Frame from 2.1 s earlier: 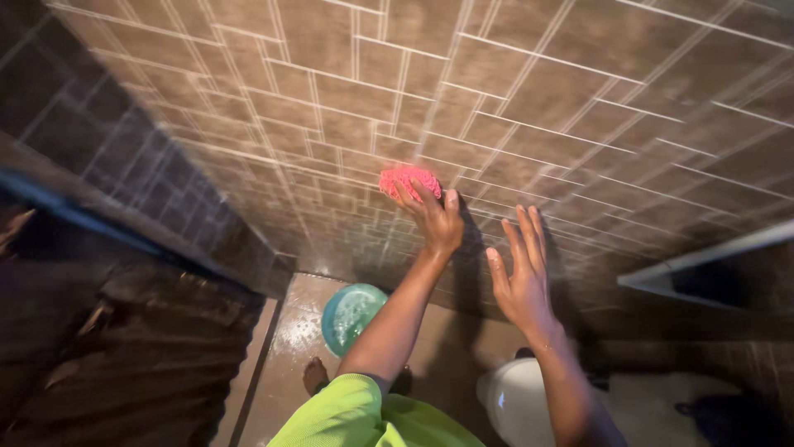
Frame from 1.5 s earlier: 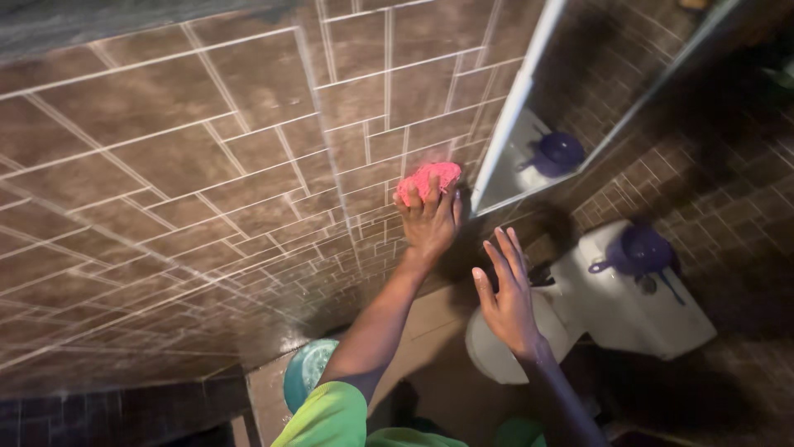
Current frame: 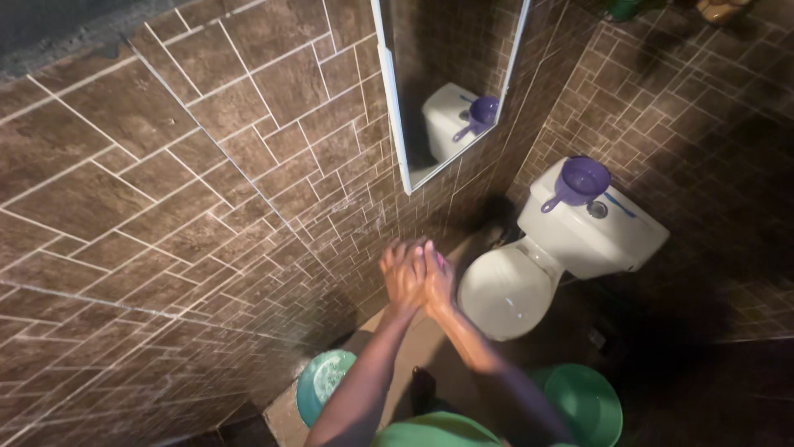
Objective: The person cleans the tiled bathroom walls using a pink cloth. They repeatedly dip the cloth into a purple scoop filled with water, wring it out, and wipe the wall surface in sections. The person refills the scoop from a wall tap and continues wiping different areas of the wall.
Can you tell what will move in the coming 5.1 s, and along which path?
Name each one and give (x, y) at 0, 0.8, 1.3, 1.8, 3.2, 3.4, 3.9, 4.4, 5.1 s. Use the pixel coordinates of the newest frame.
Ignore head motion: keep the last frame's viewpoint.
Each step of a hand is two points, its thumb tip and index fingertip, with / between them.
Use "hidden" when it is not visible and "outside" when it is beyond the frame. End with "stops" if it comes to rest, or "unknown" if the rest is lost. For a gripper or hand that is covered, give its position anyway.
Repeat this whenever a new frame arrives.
pink cloth: (438, 258) (422, 251) (438, 276) hidden (345, 303) (345, 338) (346, 314) (343, 315) (355, 296)
purple plastic scoop: (582, 180) (582, 180) (582, 180) (606, 189) (326, 329) (324, 341) (326, 332) (341, 318) (353, 305)
left hand: (423, 252)/(419, 237) (418, 237)/(434, 235) (444, 256)/(447, 275) (395, 300)/(398, 305) (353, 327)/(359, 311) (349, 331)/(352, 313) (344, 343)/(355, 317) (332, 311)/(332, 287) (352, 288)/(340, 264)
right hand: (428, 246)/(420, 256) (418, 257)/(426, 237) (522, 239)/(516, 240) (584, 208)/(574, 205) (379, 372)/(395, 382) (378, 375)/(396, 385) (386, 373)/(403, 380) (392, 362)/(410, 372) (399, 353)/(412, 366)

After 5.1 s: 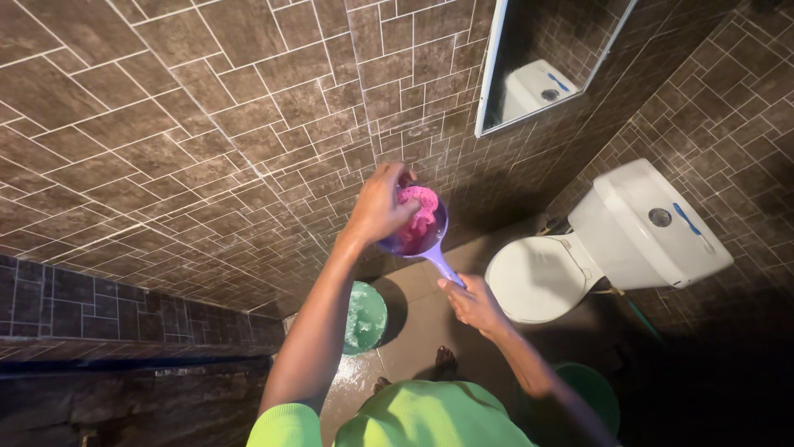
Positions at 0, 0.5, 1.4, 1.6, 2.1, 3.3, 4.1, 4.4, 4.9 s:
pink cloth: (417, 212) (430, 226) (431, 237) (438, 237) (417, 210) (453, 153) (448, 254) (451, 259) (469, 274)
purple plastic scoop: (412, 222) (411, 221) (419, 224) (418, 226) (426, 223) (442, 220) (578, 311) (710, 362) outside
left hand: (416, 204)/(409, 180) (433, 229)/(435, 219) (418, 251)/(431, 232) (433, 249)/(443, 231) (432, 206)/(433, 195) (462, 130)/(460, 158) (457, 229)/(457, 241) (460, 236)/(460, 250) (479, 253)/(480, 265)
right hand: (442, 283)/(451, 297) (441, 284)/(451, 299) (443, 288)/(453, 303) (442, 290)/(451, 306) (446, 287)/(455, 302) (454, 287)/(460, 303) (558, 343)/(550, 348) (691, 361)/(680, 361) outside

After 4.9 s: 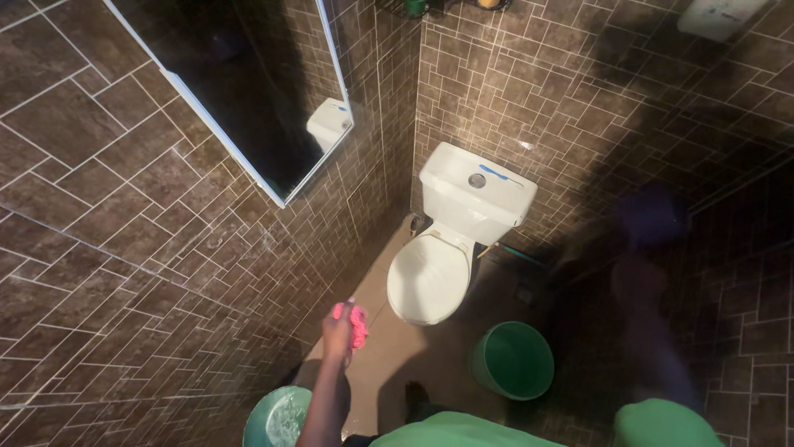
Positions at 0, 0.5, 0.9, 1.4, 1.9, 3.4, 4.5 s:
pink cloth: (352, 324) (450, 347) (476, 350) (450, 337) hidden (369, 350) (446, 369)
purple plastic scoop: (653, 219) (474, 284) (506, 317) (485, 330) (463, 337) (405, 344) (512, 372)
red tap handle: hidden (621, 362) (621, 362) (621, 362) (621, 362) (454, 353) (588, 366)
left hand: (351, 300)/(359, 310) (470, 323)/(472, 347) (501, 328)/(501, 348) (477, 316)/(474, 333) (469, 338)/(462, 353) (443, 365)/(435, 376) (467, 369)/(475, 380)
right hand: (642, 251)/(640, 251) (471, 329)/(460, 340) (491, 358)/(476, 359) (500, 382)/(490, 397) (485, 356)/(499, 380) (409, 351)/(429, 357) (466, 374)/(469, 373)

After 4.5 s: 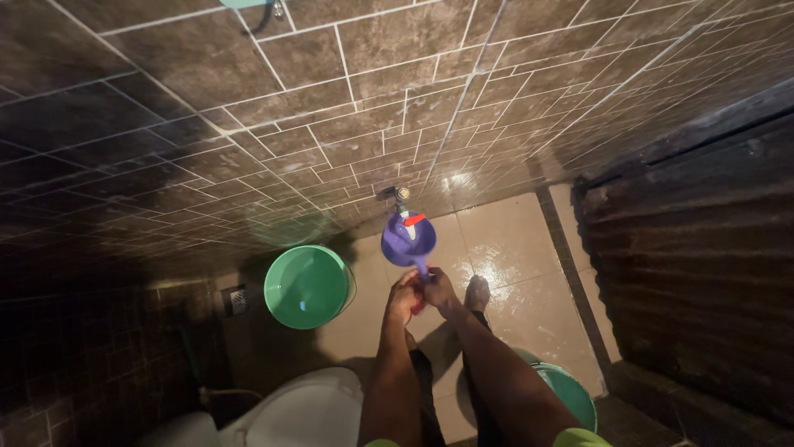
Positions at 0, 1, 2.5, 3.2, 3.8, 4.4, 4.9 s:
pink cloth: (417, 302) (427, 302) (411, 242) (413, 234) (424, 227) (425, 226) (429, 220)
purple plastic scoop: (408, 240) (407, 246) (410, 238) (411, 232) (424, 224) (425, 224) (429, 218)
left hand: (413, 281)/(422, 273) (433, 285)/(433, 275) (407, 252)/(402, 248) (431, 271)/(437, 269) (438, 276)/(441, 270) (432, 270)/(435, 263) (432, 265)/(434, 261)
right hand: (418, 282)/(416, 279) (437, 296)/(427, 290) (419, 251)/(418, 258) (419, 248)/(417, 252) (432, 239)/(424, 239) (431, 239)/(427, 242) (437, 232)/(431, 236)

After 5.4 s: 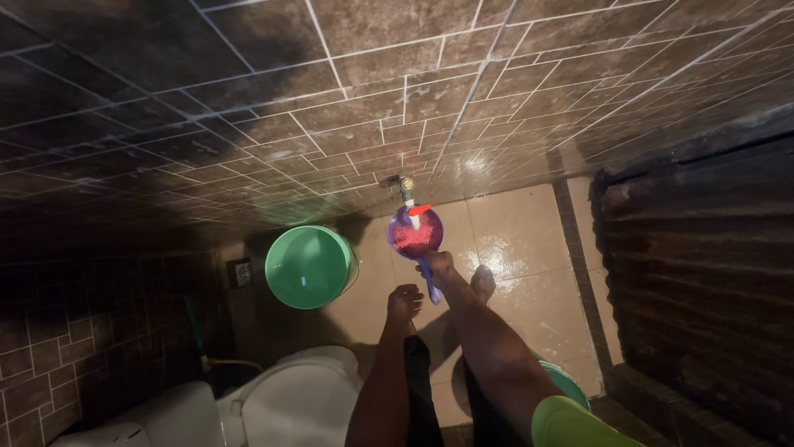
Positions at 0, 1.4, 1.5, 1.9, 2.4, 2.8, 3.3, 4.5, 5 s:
pink cloth: (414, 235) (399, 247) (399, 249) (388, 243) (385, 244) (376, 258) (418, 245) (488, 337) outside
purple plastic scoop: (414, 232) (396, 247) (393, 250) (377, 245) (374, 248) (372, 249) (434, 289) outside outside
red tap handle: (418, 210) (418, 210) (418, 210) (418, 210) (418, 210) (418, 210) (428, 223) (496, 302) hidden
left hand: (414, 280)/(421, 281) (390, 251)/(380, 239) (389, 251)/(377, 233) (392, 243)/(380, 227) (378, 241)/(366, 217) (391, 247)/(387, 244) (434, 228)/(419, 226) (532, 341)/(522, 346) outside
right hand: (422, 249)/(419, 254) (398, 258)/(396, 268) (397, 263)/(393, 271) (389, 258)/(383, 271) (386, 263)/(384, 275) (385, 260)/(381, 273) (434, 307)/(428, 310) outside outside

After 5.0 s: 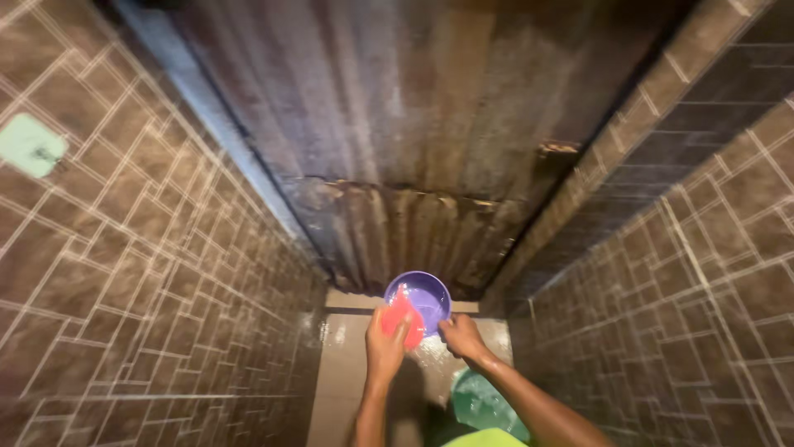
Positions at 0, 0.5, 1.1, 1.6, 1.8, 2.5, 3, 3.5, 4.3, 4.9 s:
pink cloth: (403, 320) (453, 301) (488, 341) (541, 415) outside outside outside outside outside outside
purple plastic scoop: (418, 303) (444, 311) (470, 342) (511, 408) (548, 435) outside outside outside outside outside
left hand: (407, 318)/(401, 315) (457, 319)/(467, 306) (474, 372)/(500, 348) (548, 431)/(535, 423) outside outside outside outside outside outside
right hand: (441, 322)/(440, 332) (467, 333)/(469, 346) (479, 381)/(472, 394) (513, 444)/outside outside outside outside outside outside outside

